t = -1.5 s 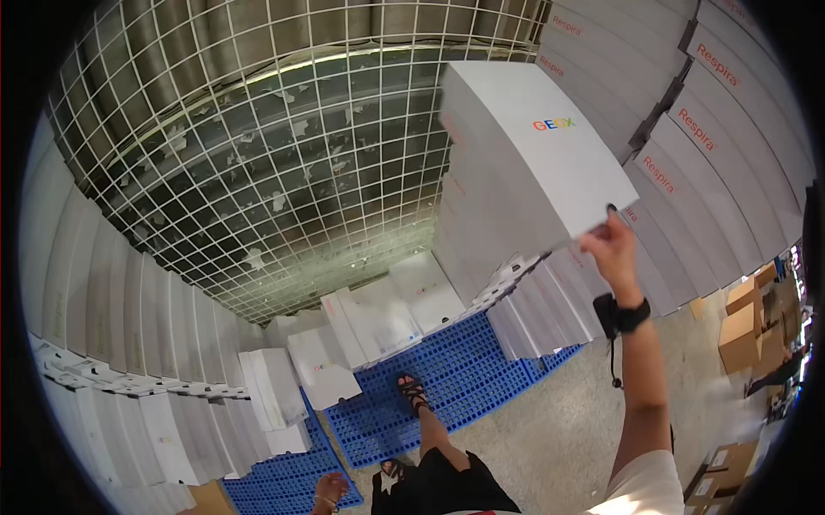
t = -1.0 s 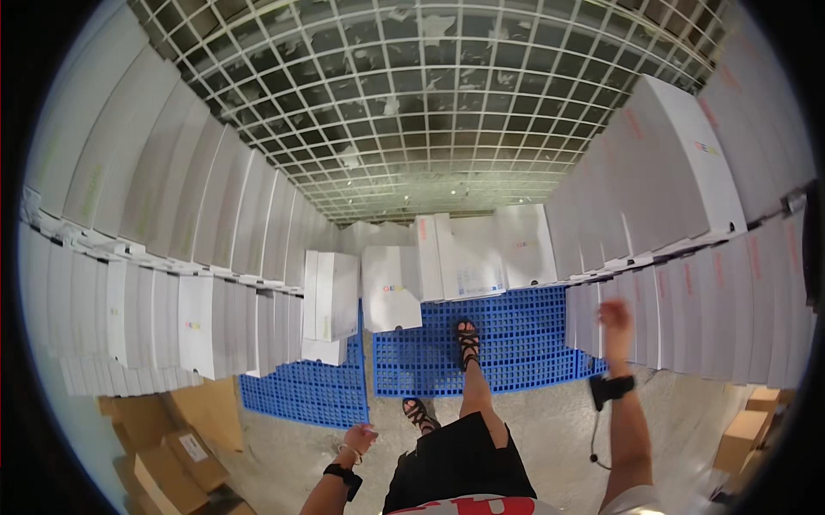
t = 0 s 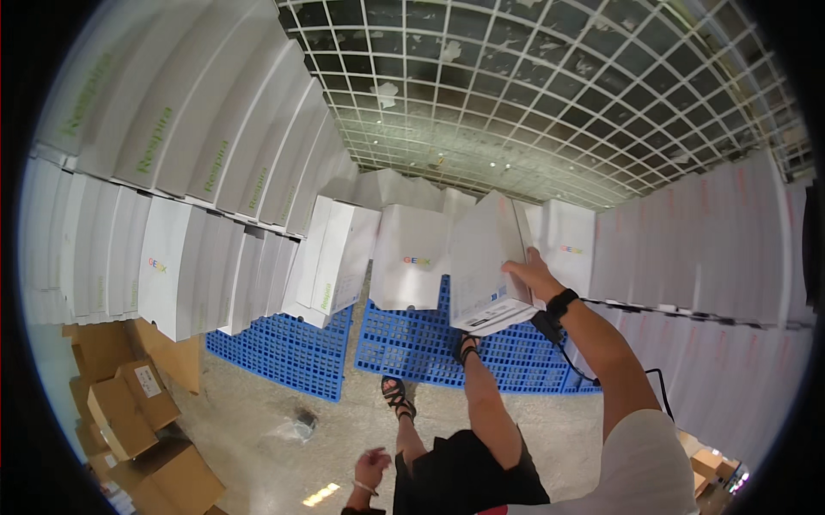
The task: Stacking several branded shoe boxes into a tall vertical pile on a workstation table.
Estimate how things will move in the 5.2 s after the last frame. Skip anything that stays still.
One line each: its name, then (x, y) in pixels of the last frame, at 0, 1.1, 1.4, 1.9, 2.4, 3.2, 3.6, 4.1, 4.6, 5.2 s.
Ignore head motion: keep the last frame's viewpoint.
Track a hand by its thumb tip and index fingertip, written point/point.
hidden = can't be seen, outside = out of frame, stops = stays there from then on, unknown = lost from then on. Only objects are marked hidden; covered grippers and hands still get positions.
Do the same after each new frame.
white GEOX shoe box: (492, 264) hidden hidden (809, 247) hidden hidden hidden hidden hidden hidden
white GEOX shoe box: (409, 257) (409, 257) (409, 257) (409, 257) (409, 257) (395, 303) (498, 359) (562, 354) stops
white GEOX shoe box: (331, 259) (331, 259) (331, 259) (331, 259) (331, 259) (331, 259) (331, 259) (389, 355) (412, 354) (455, 351)
right hand: (507, 274)/(529, 251) (683, 362)/(672, 346) (613, 388)/(602, 382) (518, 402)/(508, 401) (435, 354)/(436, 358) (415, 306)/(418, 309) (504, 373)/(500, 371) (546, 359)/(537, 357) (433, 345)/(435, 334) (456, 349)/(464, 331)

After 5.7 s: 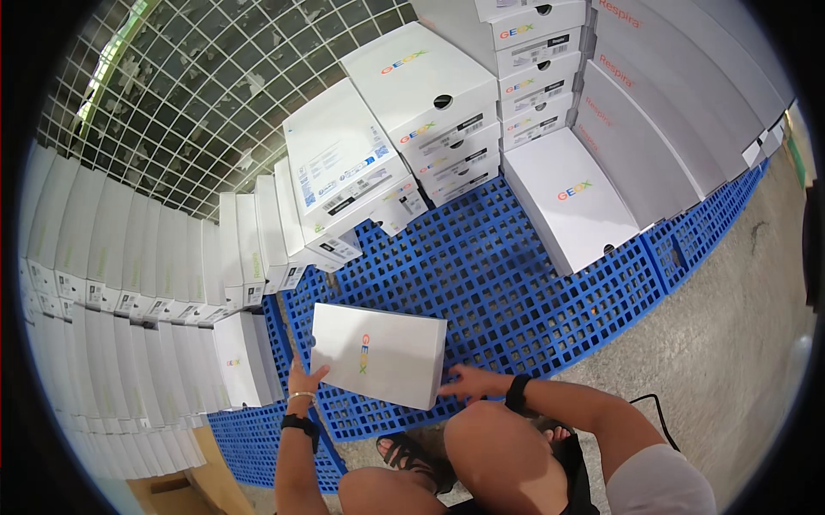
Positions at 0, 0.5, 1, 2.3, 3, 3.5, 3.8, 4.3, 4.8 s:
white GEOX shoe box: (378, 355) (461, 312) (489, 288) (541, 203) stops
white GEOX shoe box with blue-printed base: (343, 157) (343, 157) (343, 157) (337, 230) (612, 149) (602, 151) stops
white GEOX shoe box: (397, 210) (397, 210) (397, 210) (397, 210) (397, 210) (375, 168) (377, 163) (396, 247) (441, 303)
left hand: (322, 364)/(303, 359) (390, 353)/(378, 341) (468, 376)/(466, 354) (288, 375)/(282, 314) (641, 231)/(631, 164) (396, 191)/(369, 165) (419, 174)/(376, 171) (417, 332)/(391, 286) (429, 345)/(425, 335)
right hand: (441, 392)/(451, 371) (511, 342)/(511, 339) (545, 342)/(555, 293) (468, 367)/(474, 278) (638, 241)/(620, 240) (583, 354)/(579, 352) (579, 387)/(579, 384) (570, 378)/(570, 374) (487, 339)/(492, 323)

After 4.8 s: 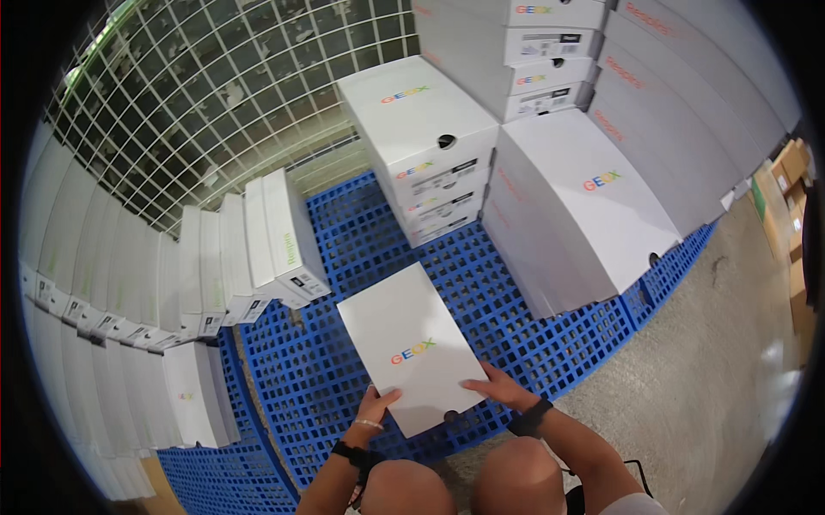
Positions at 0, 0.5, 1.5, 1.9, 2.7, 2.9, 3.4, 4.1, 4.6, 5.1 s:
white GEOX shoe box: (410, 348) (557, 182) (630, 166) (630, 166) (630, 166) (630, 166) (630, 166) hidden hidden hidden
white GEOX shoe box: (286, 237) (286, 237) (276, 240) (395, 342) (400, 272) (690, 168) (713, 140) (647, 93) stops
white GEOX shoe box: (240, 260) (240, 260) (240, 260) (240, 260) (240, 260) (240, 260) (240, 260) (240, 260) (265, 249) (268, 248)
left hand: (398, 391)/(391, 380) (510, 357)/(476, 251) (311, 277)/(267, 252) (372, 388)/(335, 348) (336, 416)/(337, 361) (424, 453)/(446, 330) (680, 197)/(619, 127) (335, 305)/(303, 282) (286, 306)/(284, 288) (288, 311)/(280, 291)
right hand: (465, 384)/(465, 368) (665, 320)/(668, 278) (569, 434)/(568, 427) (514, 398)/(517, 387) (503, 450)/(522, 351) (673, 407)/(724, 292) (666, 282)/(694, 250) (552, 394)/(550, 377) (532, 412)/(532, 400) (513, 410)/(513, 400)

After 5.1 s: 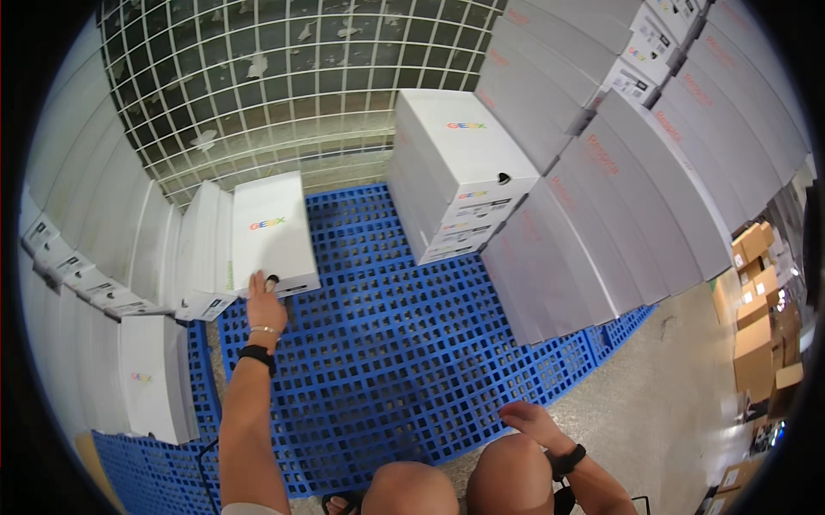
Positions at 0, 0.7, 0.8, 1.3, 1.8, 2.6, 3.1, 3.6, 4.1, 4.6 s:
white GEOX shoe box: (273, 233) (323, 335) (340, 366) (376, 393) (683, 227) (696, 151) stops
white GEOX shoe box: (206, 251) (206, 251) (206, 251) (206, 251) (206, 251) (206, 251) (202, 251) (205, 252) (241, 294) (341, 364)
left hand: (277, 305)/(272, 281) (317, 397)/(306, 379) (297, 404)/(276, 387) (341, 417)/(337, 394) (706, 141)/(670, 125) (440, 269)/(410, 224) (209, 319)/(194, 305) (205, 318)/(191, 306) (280, 346)/(272, 337) (315, 357)/(287, 351)
right hand: (506, 420)/(504, 411) (482, 413)/(480, 405) (458, 398)/(457, 388) (419, 416)/(417, 407) (725, 370)/(726, 319) (627, 360)/(636, 338) (555, 428)/(559, 416) (551, 428)/(549, 419) (534, 432)/(528, 428) (542, 448)/(541, 443)

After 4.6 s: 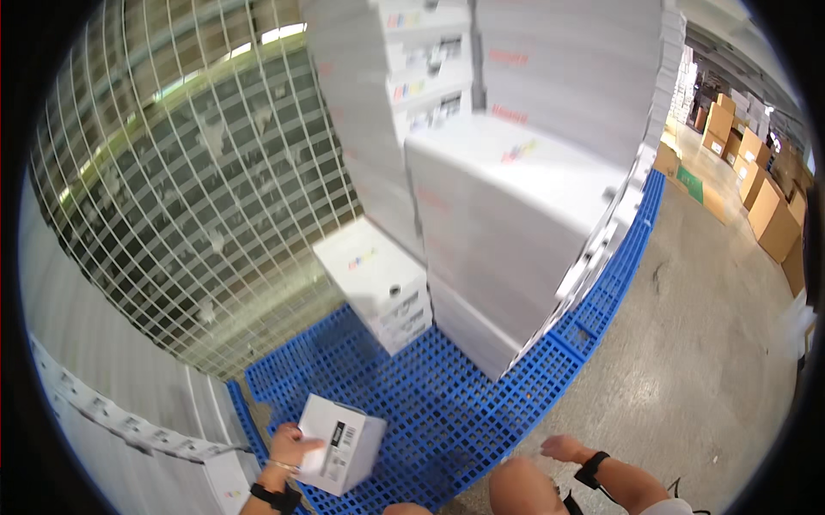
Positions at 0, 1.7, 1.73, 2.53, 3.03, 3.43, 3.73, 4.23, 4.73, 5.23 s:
left hand: (319, 444)/(305, 446) outside outside outside outside outside outside outside unknown
right hand: (540, 453)/(543, 449) outside outside outside outside outside outside unknown

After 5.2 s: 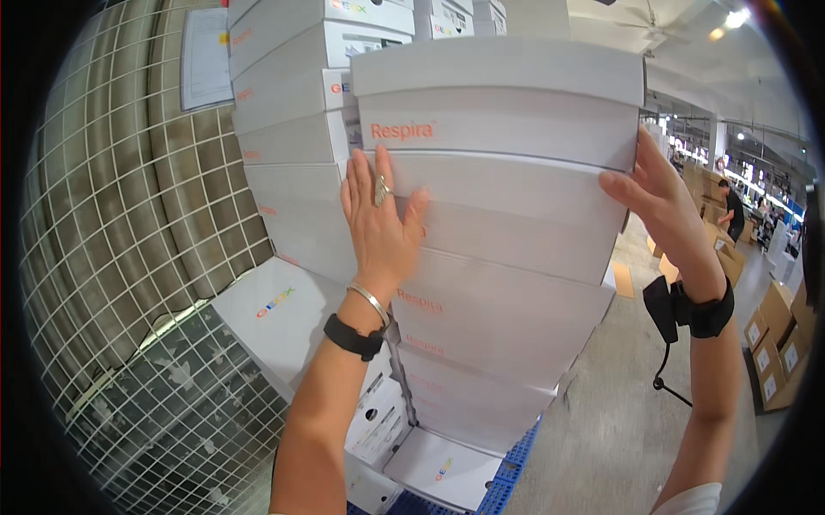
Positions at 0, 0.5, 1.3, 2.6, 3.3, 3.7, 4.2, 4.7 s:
left hand: (424, 192)/(380, 148) (423, 185)/(389, 141) (400, 198)/(363, 147) outside outside (365, 14)/outside (341, 51)/(311, 19) (324, 54)/(320, 25)
right hand: (608, 164)/(612, 124) (594, 193)/(622, 137) (604, 204)/(640, 143) (651, 366)/(672, 334) (642, 430)/(654, 412) (631, 438)/(640, 422) (620, 443)/(628, 429) (600, 444)/(606, 429)

